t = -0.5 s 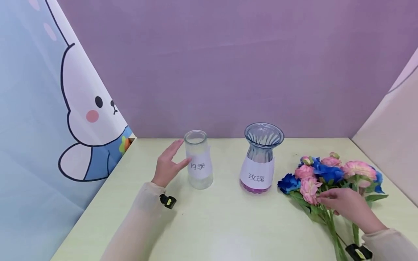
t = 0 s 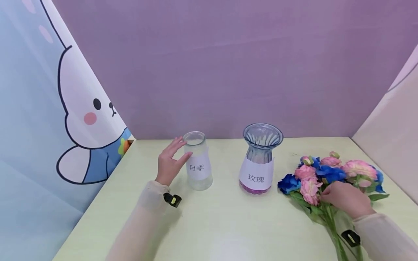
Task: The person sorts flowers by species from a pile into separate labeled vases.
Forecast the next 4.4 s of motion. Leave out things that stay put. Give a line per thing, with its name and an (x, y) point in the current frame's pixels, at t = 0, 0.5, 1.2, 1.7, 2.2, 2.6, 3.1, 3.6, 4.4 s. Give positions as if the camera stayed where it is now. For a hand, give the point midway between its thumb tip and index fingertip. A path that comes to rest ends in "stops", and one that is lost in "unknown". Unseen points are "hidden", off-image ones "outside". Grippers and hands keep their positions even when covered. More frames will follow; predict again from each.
pink rose stem with bud: (312, 190) (312, 190) (309, 190) (305, 187) (304, 186) (306, 186) (305, 181) (309, 164) (327, 156)

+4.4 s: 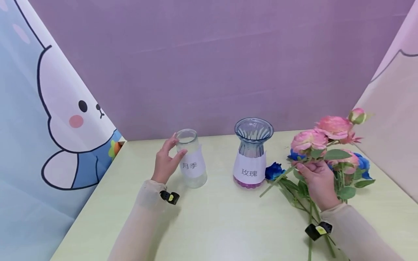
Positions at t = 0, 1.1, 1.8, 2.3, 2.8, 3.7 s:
pink rose stem with bud: (316, 148) (302, 148) (278, 137) (266, 120) (253, 102) (242, 74)
right hand: (300, 161) (278, 155) (249, 147) (242, 130) (231, 118) (221, 92)

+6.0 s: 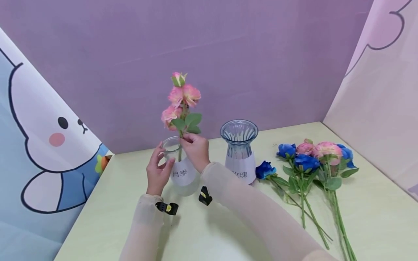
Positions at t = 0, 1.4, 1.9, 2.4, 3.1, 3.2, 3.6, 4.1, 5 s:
pink rose stem with bud: (182, 115) (180, 128) stops
right hand: (178, 138) (188, 169) (215, 185) (266, 181) (320, 163) (323, 162) (335, 162) unknown

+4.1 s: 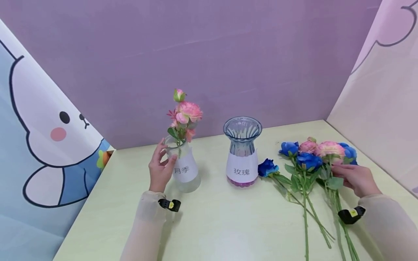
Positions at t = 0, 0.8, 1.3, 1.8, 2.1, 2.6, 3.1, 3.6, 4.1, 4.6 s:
pink rose stem with two blooms and bud: hidden hidden hidden (326, 150) (323, 149) (322, 141) (322, 132) (294, 139) (266, 141) (277, 136)

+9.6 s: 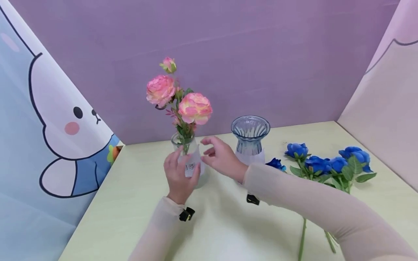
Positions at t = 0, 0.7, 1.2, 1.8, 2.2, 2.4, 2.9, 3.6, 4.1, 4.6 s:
blue rose stem: (312, 176) (312, 176) (312, 176) (312, 176) (312, 176) (308, 183) (306, 183) (304, 178) (304, 171) (308, 163)
left hand: (192, 158) (234, 150) (240, 141) (241, 135) (243, 138) (242, 139) (244, 143) stops
right hand: (201, 150) (263, 181) (303, 180) (320, 181) (313, 180) (310, 180) (304, 180) (303, 174) (309, 160) (318, 152)

